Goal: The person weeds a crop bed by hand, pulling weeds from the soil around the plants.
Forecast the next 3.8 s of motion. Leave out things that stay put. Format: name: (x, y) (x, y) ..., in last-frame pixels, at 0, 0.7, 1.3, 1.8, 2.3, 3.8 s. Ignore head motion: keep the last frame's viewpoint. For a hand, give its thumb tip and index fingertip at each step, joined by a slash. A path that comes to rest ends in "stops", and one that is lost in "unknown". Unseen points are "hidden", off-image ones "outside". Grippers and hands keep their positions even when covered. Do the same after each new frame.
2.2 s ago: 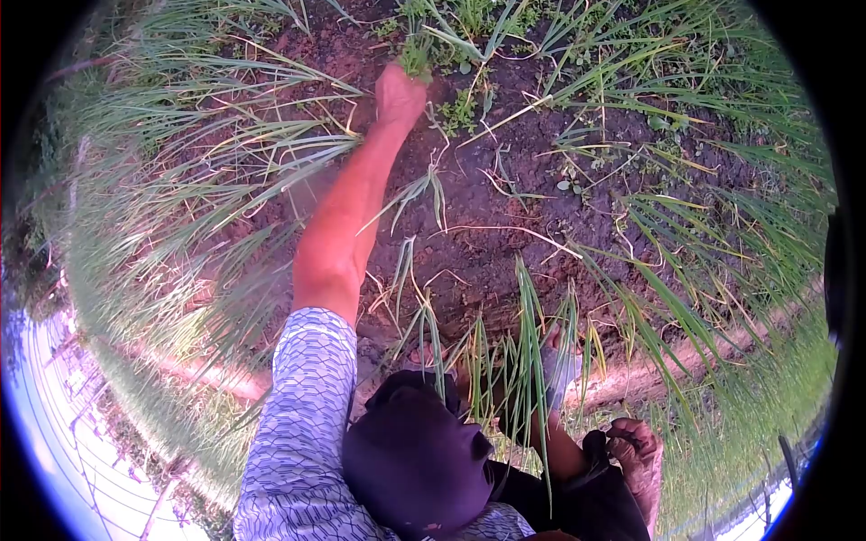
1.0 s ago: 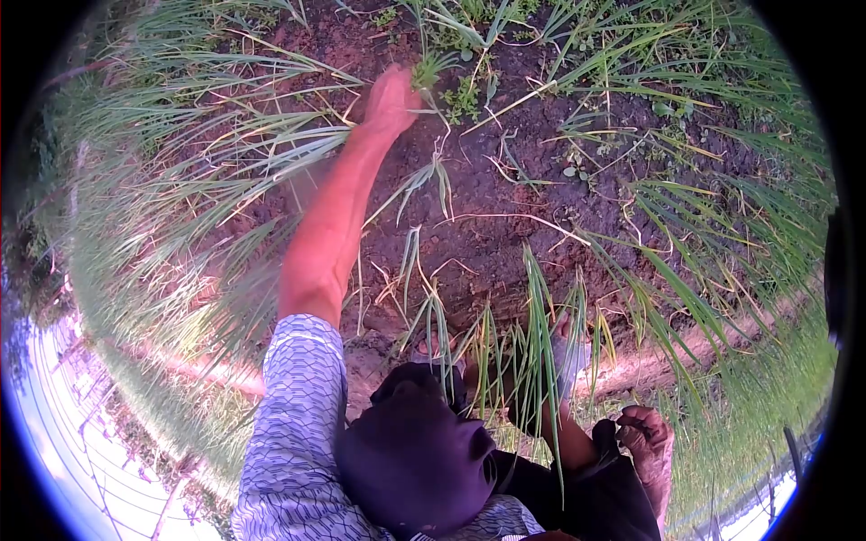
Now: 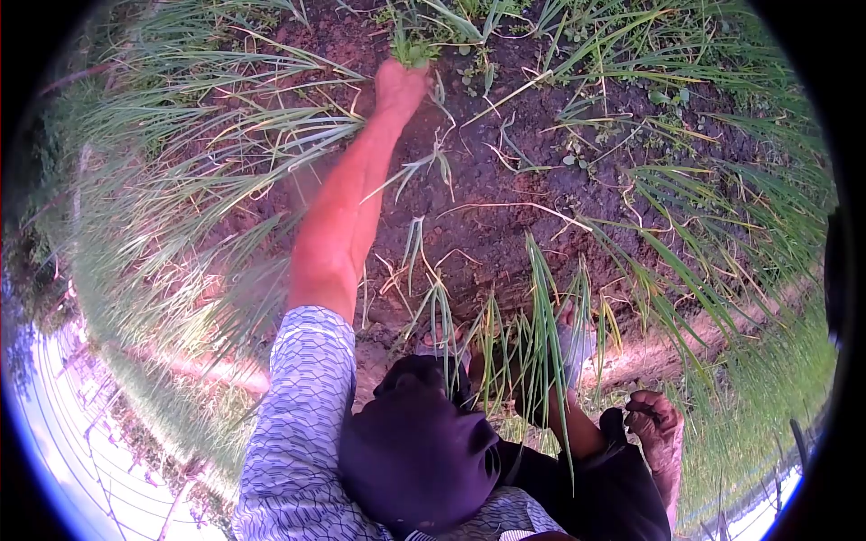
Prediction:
bunch of leafy green weeds: (411, 51) (452, 55) (463, 52) (465, 33) hidden (464, 39)
left hand: (427, 66)/(428, 63) (456, 76)/(451, 70) (463, 68)/(460, 61) (474, 72)/(475, 59) (450, 44)/(454, 44) (464, 47)/(454, 37)

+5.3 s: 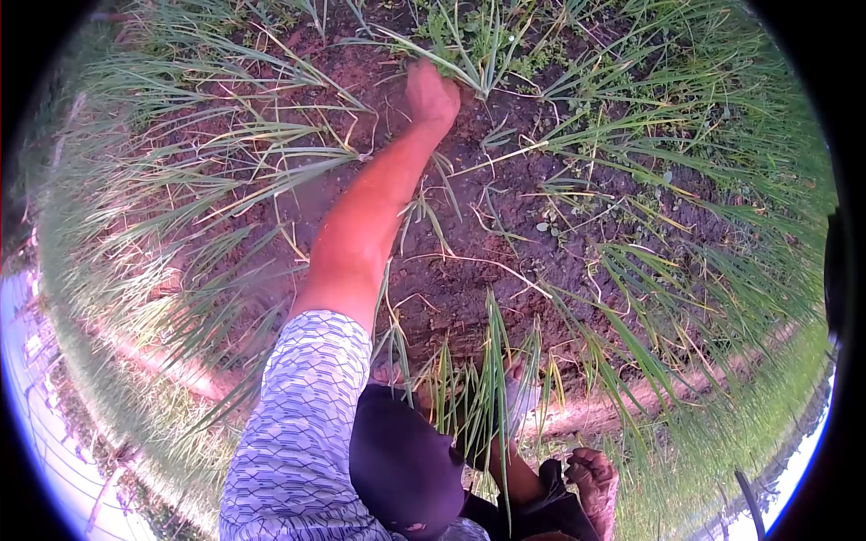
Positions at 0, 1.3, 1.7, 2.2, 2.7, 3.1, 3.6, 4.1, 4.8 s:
bunch of leafy green weeds: (447, 65) (474, 50) (481, 47) (414, 95) hidden hidden hidden hidden hidden
left hand: (445, 83)/(439, 66) (485, 73)/(470, 67) (491, 66)/(467, 69) (442, 117)/(436, 124) unknown

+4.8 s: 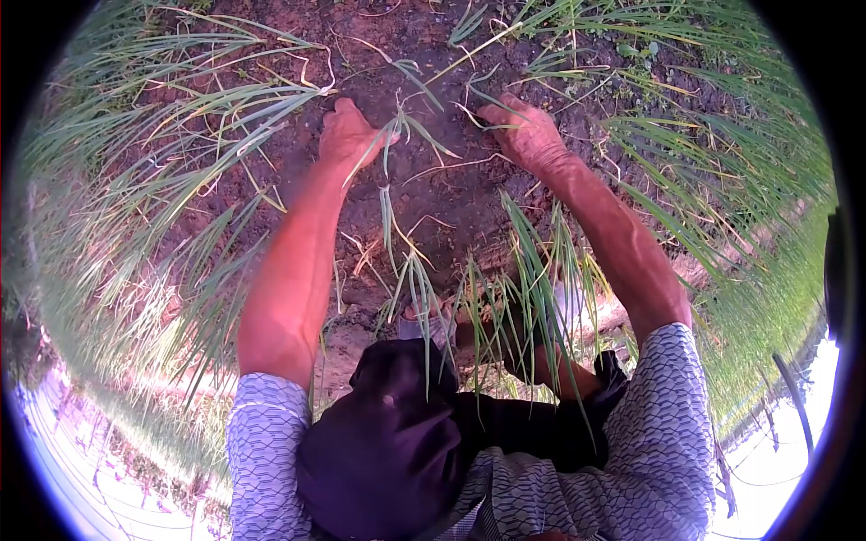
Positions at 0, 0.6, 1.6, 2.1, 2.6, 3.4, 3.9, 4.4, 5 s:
right hand: (495, 130)/(488, 113) (453, 72)/(452, 61) (335, 35)/(326, 27) (349, 67)/(336, 57) (282, 77)/(270, 70) (242, 77)/(233, 76) outside outside outside

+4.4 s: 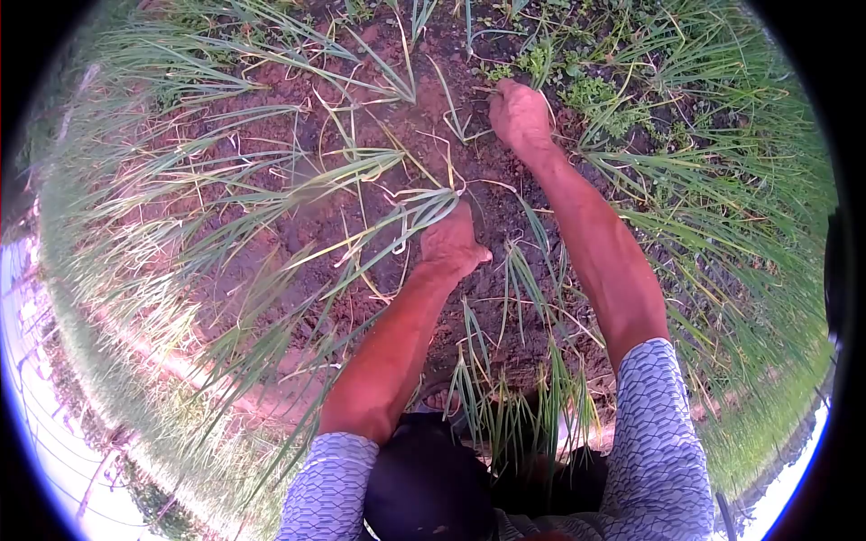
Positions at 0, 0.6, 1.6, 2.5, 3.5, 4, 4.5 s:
bunch of green weeds with grass blades: (539, 61) (539, 61) (539, 61) (539, 61) (527, 51) (536, 42) (597, 14)
right hand: (497, 96)/(502, 95) (492, 74)/(494, 67) (492, 57)/(488, 54) (559, 72)/(563, 64) (525, 61)/(535, 53) (537, 53)/(543, 34) (587, 28)/(583, 20)

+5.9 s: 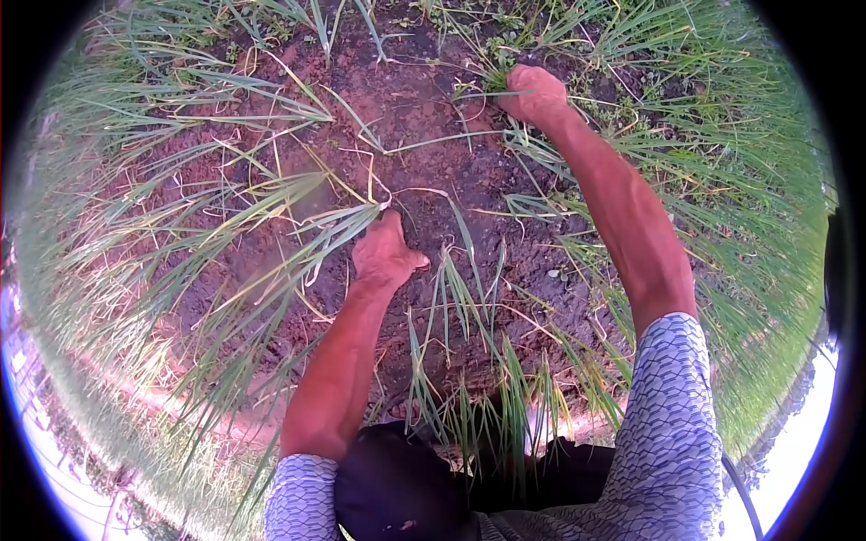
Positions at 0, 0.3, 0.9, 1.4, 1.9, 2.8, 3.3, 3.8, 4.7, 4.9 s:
bunch of green weeds with grass blades: (499, 81) (548, 90) (527, 89) (492, 63) (485, 90) (525, 42) (472, 60) (467, 77) (553, 73) (537, 89)
right hand: (504, 95)/(513, 85) (550, 74)/(549, 69) (537, 96)/(535, 83) (505, 76)/(503, 59) (507, 94)/(498, 78) (513, 56)/(519, 44) (489, 64)/(489, 47) (486, 82)/(485, 67) (563, 88)/(559, 65) (562, 97)/(558, 88)

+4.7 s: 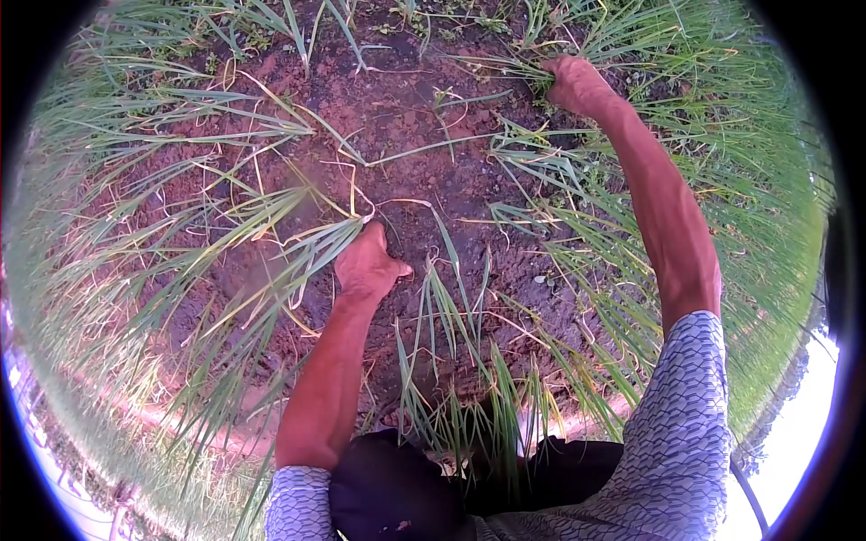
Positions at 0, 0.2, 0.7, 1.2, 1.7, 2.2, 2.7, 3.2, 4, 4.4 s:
bunch of green weeds with grass blades: (537, 77) (521, 93) (545, 52) (562, 47) (550, 91) (546, 46) (532, 97) (528, 95) (574, 94) hidden
right hand: (547, 93)/(543, 69) (546, 102)/(541, 93) (537, 68)/(546, 53) (557, 68)/(561, 59) (569, 110)/(567, 106) (553, 62)/(555, 48) (539, 114)/(538, 101) (534, 114)/(533, 102) (567, 127)/(568, 127) unknown

